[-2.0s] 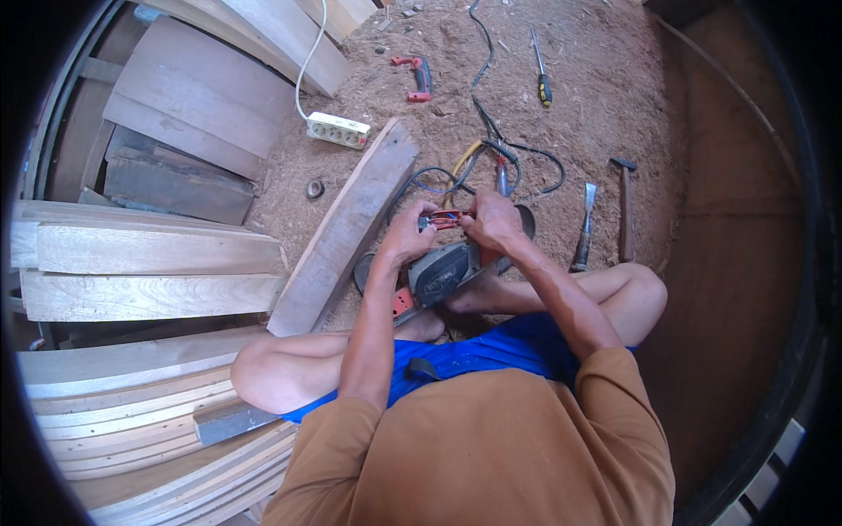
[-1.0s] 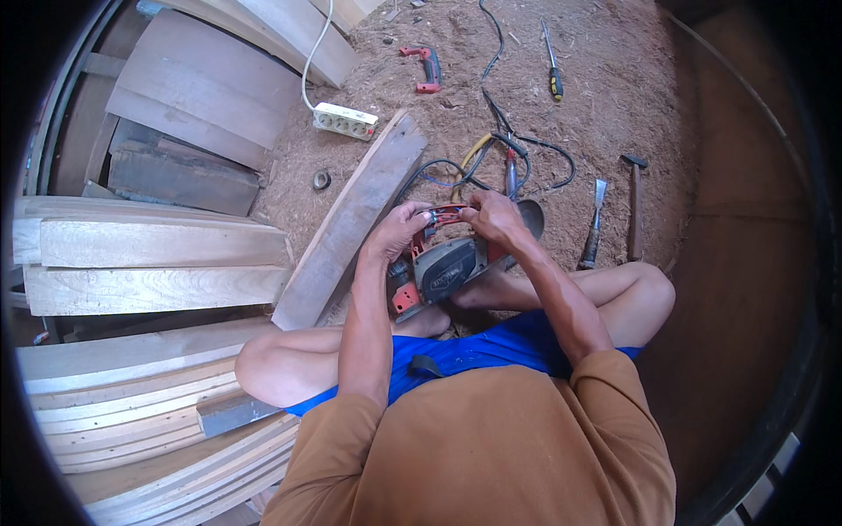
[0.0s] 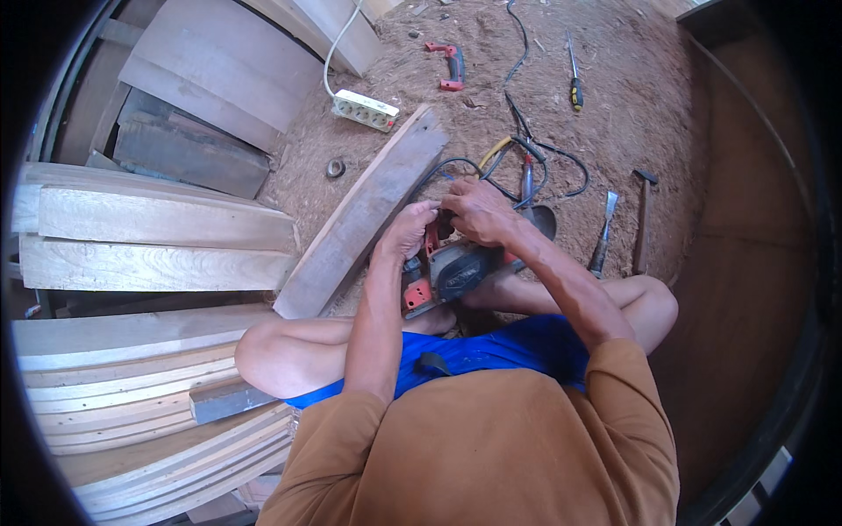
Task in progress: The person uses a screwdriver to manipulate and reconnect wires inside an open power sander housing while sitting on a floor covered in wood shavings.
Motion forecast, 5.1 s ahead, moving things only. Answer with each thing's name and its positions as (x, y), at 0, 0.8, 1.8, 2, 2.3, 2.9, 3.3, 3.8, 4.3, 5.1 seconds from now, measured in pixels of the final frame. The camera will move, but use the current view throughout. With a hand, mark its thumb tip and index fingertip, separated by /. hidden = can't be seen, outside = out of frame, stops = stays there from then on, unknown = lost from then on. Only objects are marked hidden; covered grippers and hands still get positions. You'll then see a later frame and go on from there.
left hand: (437, 213)/(451, 207) (445, 214)/(455, 211) (443, 231)/(452, 211) (441, 231)/(447, 211) (442, 233)/(446, 230) (444, 227)/(446, 230) (445, 216)/(447, 219) (445, 215)/(447, 218) (447, 216)/(450, 222) (441, 209)/(446, 218)
right hand: (457, 222)/(450, 209) (457, 215)/(454, 208) (448, 206)/(455, 204) (445, 209)/(455, 211) (446, 212)/(458, 212) (445, 210)/(452, 211) (447, 209)/(453, 210) (452, 216)/(456, 214) (457, 222)/(460, 219) (485, 184)/(481, 177)

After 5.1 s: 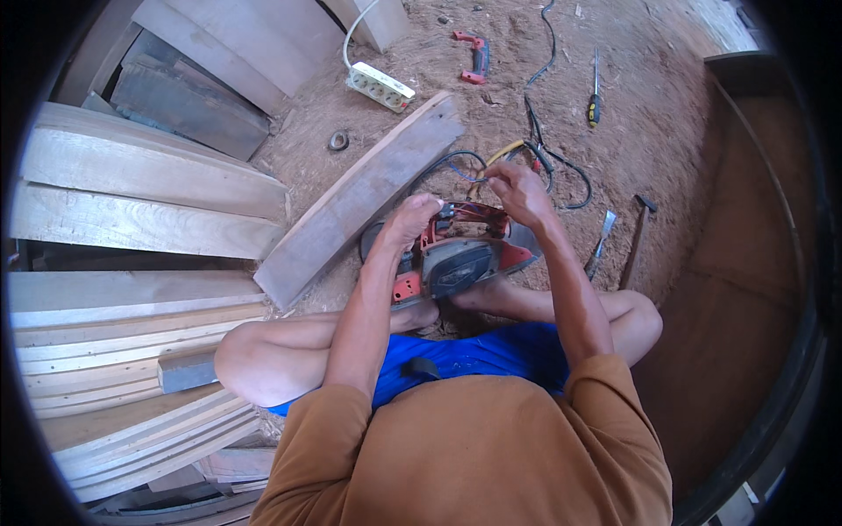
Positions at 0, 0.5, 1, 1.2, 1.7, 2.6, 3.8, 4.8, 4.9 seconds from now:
left hand: (444, 201)/(446, 210) (443, 201)/(446, 211) (443, 201)/(447, 212) (444, 199)/(448, 211) (446, 200)/(449, 210) (446, 200)/(449, 210) (442, 201)/(450, 201) (471, 217)/(471, 202) (471, 215)/(470, 201)
right hand: (493, 184)/(490, 175) (481, 212)/(480, 204) (480, 203)/(472, 198) (473, 207)/(464, 205) (474, 206)/(473, 200) (489, 215)/(488, 212) (491, 224)/(495, 219) (497, 218)/(501, 213) (494, 217)/(500, 211)

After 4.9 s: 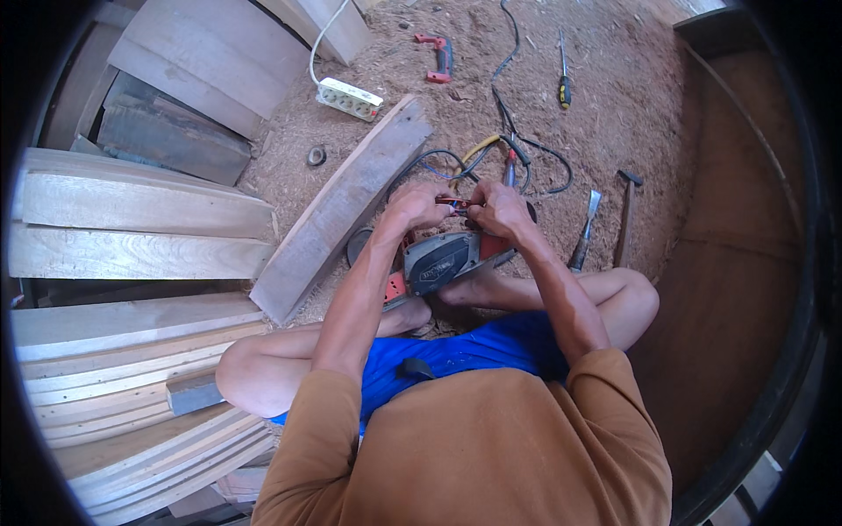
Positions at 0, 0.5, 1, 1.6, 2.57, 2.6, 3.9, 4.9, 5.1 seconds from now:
right hand: (473, 211)/(479, 204) (507, 200)/(507, 189) (490, 210)/(493, 209) (487, 206)/(487, 202) (483, 203)/(486, 195) (483, 204)/(486, 196) (470, 220)/(478, 215) (477, 216)/(480, 216) (476, 212)/(480, 212)

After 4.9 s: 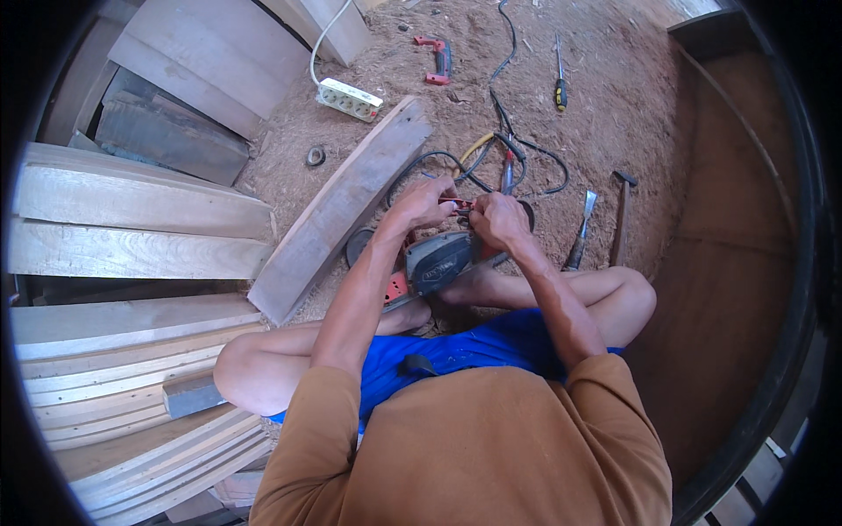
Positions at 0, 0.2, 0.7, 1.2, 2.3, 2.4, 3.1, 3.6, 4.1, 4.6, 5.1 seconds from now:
right hand: (475, 216)/(478, 216) (475, 212)/(478, 212) (470, 215)/(480, 220) (470, 214)/(482, 217) (471, 206)/(474, 210) (471, 207)/(473, 210) (467, 208)/(471, 219) (470, 219)/(474, 225) (468, 219)/(475, 226) (480, 228)/(482, 232) (478, 225)/(482, 230)

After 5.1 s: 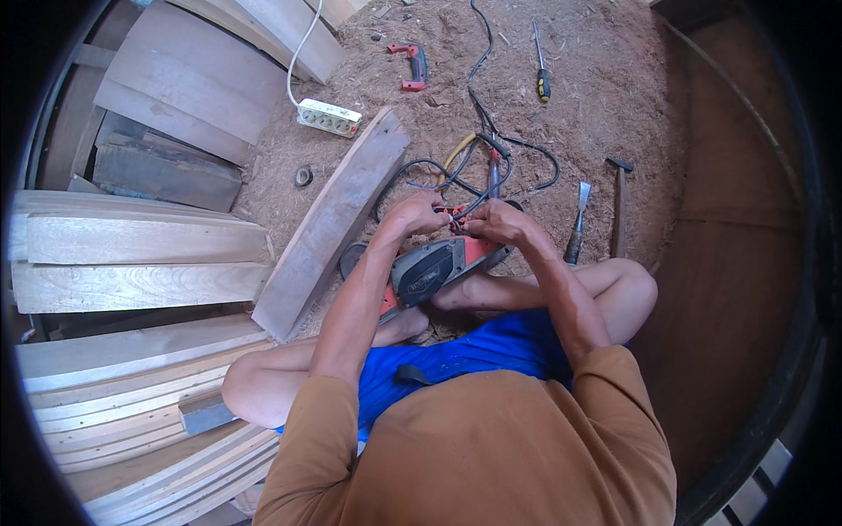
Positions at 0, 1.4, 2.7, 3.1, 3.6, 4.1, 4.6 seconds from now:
left hand: (449, 221)/(438, 212) (414, 213)/(430, 214) (415, 216)/(420, 217) (429, 209)/(421, 213) (434, 214)/(428, 215) (427, 213)/(431, 219) (430, 209)/(432, 211)
right hand: (468, 229)/(474, 234) (462, 215)/(462, 222) (485, 205)/(488, 203) (472, 210)/(475, 199) (465, 203)/(464, 196) (456, 206)/(454, 200) (437, 207)/(448, 205)

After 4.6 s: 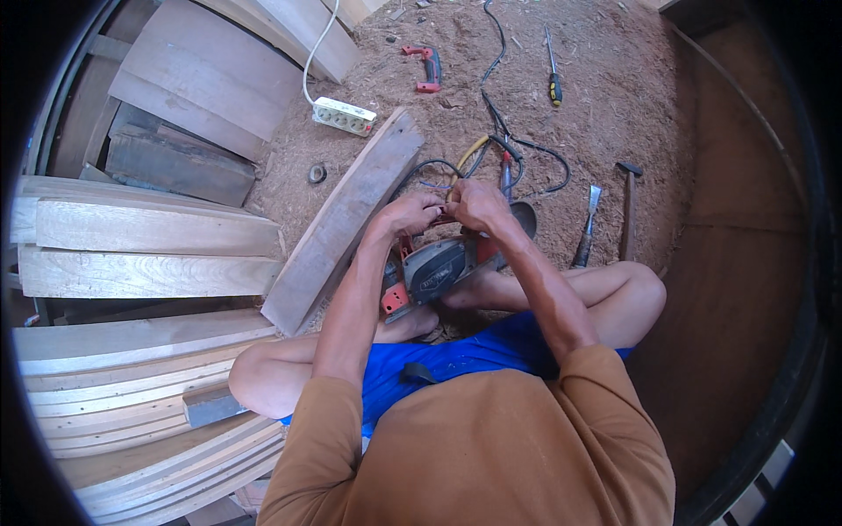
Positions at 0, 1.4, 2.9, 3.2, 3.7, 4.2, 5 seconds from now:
right hand: (451, 208)/(462, 206) (570, 237)/(543, 244) (470, 220)/(484, 227) (468, 221)/(484, 223) (488, 216)/(493, 224) (484, 212)/(483, 215) (478, 209)/(478, 218)

